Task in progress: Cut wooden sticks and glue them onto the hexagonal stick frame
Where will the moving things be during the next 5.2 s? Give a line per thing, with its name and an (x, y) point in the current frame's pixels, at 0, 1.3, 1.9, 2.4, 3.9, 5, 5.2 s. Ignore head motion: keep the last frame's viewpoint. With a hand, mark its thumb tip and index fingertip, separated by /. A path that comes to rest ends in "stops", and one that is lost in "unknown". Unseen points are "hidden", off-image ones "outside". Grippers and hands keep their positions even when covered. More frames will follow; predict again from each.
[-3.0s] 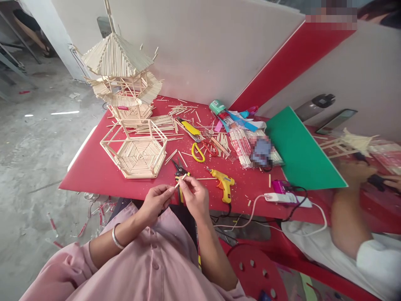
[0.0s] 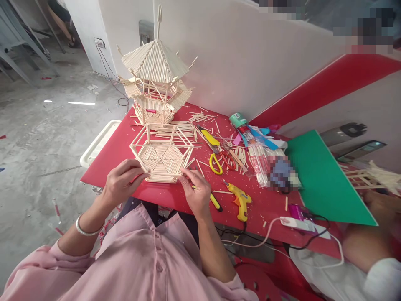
thin wooden stick: (164, 174) (161, 175) (161, 174) (162, 174) (218, 183) (226, 189) (229, 191)
black and yellow cutting pliers: (203, 182) (203, 182) (203, 182) (203, 182) (245, 206) (215, 208) (218, 211)
left hand: (145, 174)/(144, 175) (142, 173)/(145, 174) (142, 173)/(146, 174) (141, 172)/(146, 173) (210, 190)/(203, 194) (212, 193)/(211, 197) (215, 194)/(215, 199)

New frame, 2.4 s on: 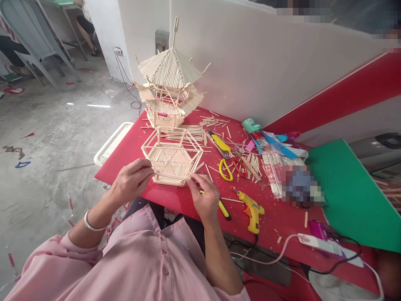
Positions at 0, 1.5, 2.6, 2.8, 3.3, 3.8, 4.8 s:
thin wooden stick: (170, 176) (228, 190) (236, 196) (240, 199) (233, 198) (224, 195) (198, 187)
black and yellow cutting pliers: (211, 193) (262, 219) (226, 217) (228, 220) (225, 221) (226, 228) (222, 207)
left hand: (151, 173)/(155, 174) (219, 196)/(211, 200) (221, 199)/(220, 203) (224, 201)/(224, 206) (220, 200)/(216, 212) (213, 197)/(212, 204) (205, 188)/(205, 186)
right hand: (189, 180)/(187, 173) (234, 242)/(229, 213) (221, 240)/(222, 207) (223, 240)/(221, 211) (223, 244)/(221, 211) (226, 253)/(217, 233) (218, 226)/(224, 208)

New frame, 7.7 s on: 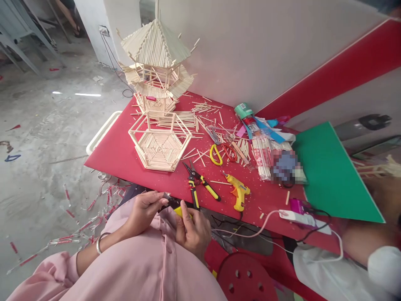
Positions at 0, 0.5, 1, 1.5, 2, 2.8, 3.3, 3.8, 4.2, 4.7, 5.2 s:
thin wooden stick: (164, 196) (152, 190) (151, 190) (151, 189) (152, 188) (154, 188) (160, 191) (172, 192) (163, 199) (162, 191) (159, 190)
yellow utility knife: (179, 209) (162, 200) (161, 197) (161, 194) (161, 195) (174, 193) (174, 196) (195, 190) (184, 192) (181, 189) (175, 196)
left hand: (165, 200)/(168, 201) (156, 194)/(163, 193) (155, 191)/(159, 197) (153, 193)/(159, 190) (155, 191)/(161, 195) (157, 188)/(161, 189) (155, 183)/(160, 184) (160, 188)/(165, 196) (172, 186)/(167, 201) (168, 181)/(165, 191) (165, 180)/(157, 191)
right hand: (185, 215)/(191, 200) (171, 210)/(170, 193) (170, 208)/(169, 191) (172, 206)/(172, 189) (169, 206)/(168, 190) (179, 202)/(179, 187) (165, 199)/(168, 203) (187, 189)/(189, 193) (174, 192)/(177, 191) (180, 194)/(182, 184) (179, 202)/(180, 188)

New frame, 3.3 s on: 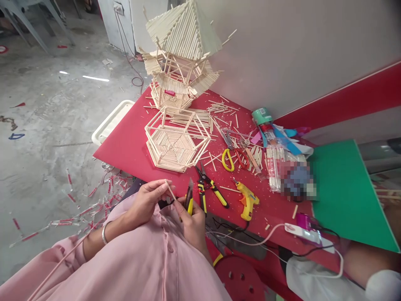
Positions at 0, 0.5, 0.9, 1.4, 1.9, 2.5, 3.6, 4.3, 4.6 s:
thin wooden stick: (171, 191) (184, 194) (175, 201) (174, 192) (170, 191) (169, 188) (146, 212) (155, 202) (155, 201)
yellow utility knife: (190, 202) (214, 199) (200, 200) (199, 197) (190, 203) (185, 202) (201, 217) (176, 214) (177, 212)
left hand: (169, 184)/(172, 185) (172, 190)/(176, 198) (186, 189)/(178, 203) (182, 184)/(176, 193) (179, 182)/(168, 191) (176, 183)/(169, 192) (155, 200)/(154, 212) (160, 200)/(157, 213) (159, 199)/(159, 211)
right hand: (176, 201)/(177, 204) (201, 194)/(200, 197) (186, 195)/(188, 193) (192, 197)/(193, 186) (189, 205)/(191, 190) (184, 206)/(186, 191) (197, 216)/(207, 203) (177, 218)/(180, 202) (177, 218)/(182, 202)

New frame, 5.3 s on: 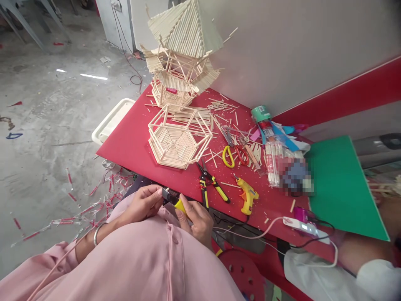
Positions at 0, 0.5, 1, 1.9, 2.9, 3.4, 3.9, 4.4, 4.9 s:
thin wooden stick: (160, 191) (161, 194) (166, 191) (147, 193) (186, 178) (194, 181) (179, 189) (182, 182) (174, 180)
yellow utility knife: (178, 203) (181, 206) (217, 165) (218, 156) stops
yellow hot glue gun: (247, 192) (247, 192) (247, 192) (247, 192) (247, 192) (247, 192) (247, 192) (246, 191) (270, 200)
left hand: (164, 190)/(164, 199) (166, 191)/(162, 204) (171, 184)/(171, 193) (151, 180)/(153, 190) (185, 171)/(180, 179) (193, 176)/(187, 184) (189, 196)/(182, 200) (186, 178)/(184, 179) (177, 175)/(175, 177)
right hand: (179, 209)/(180, 194) (182, 210)/(186, 195) (216, 168)/(222, 161) (160, 185)/(160, 185) (178, 202)/(174, 191) unknown

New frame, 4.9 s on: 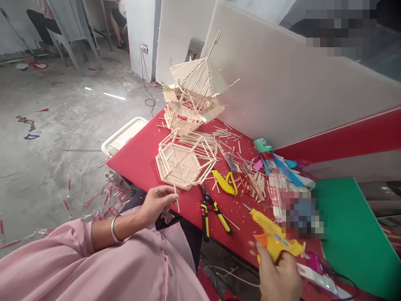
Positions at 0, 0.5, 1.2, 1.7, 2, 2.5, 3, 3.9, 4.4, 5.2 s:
thin wooden stick: (177, 199) (180, 193) (181, 188) (181, 187) (180, 187) (180, 188) (180, 188) (179, 190) (181, 188) (176, 178)
yellow hot glue gun: (274, 237) (205, 183) (198, 180) (196, 179) (196, 178) (196, 174) (196, 174) (191, 179) (213, 182) (216, 182)
left hand: (180, 195)/(177, 196) (181, 187)/(181, 192) (181, 182)/(182, 186) (182, 183)/(181, 187) (182, 183)/(181, 187) (181, 183)/(182, 187) (181, 183)/(181, 188) (179, 183)/(179, 187) (181, 181)/(178, 186) (183, 174)/(180, 181)
right hand: (253, 239)/(258, 243) (201, 192)/(205, 186) (194, 188)/(202, 185) (193, 187)/(200, 187) (193, 186)/(199, 186) (194, 182)/(201, 176) (193, 183)/(201, 181) (188, 187)/(194, 179) (208, 193)/(213, 189) (212, 192)/(214, 193)

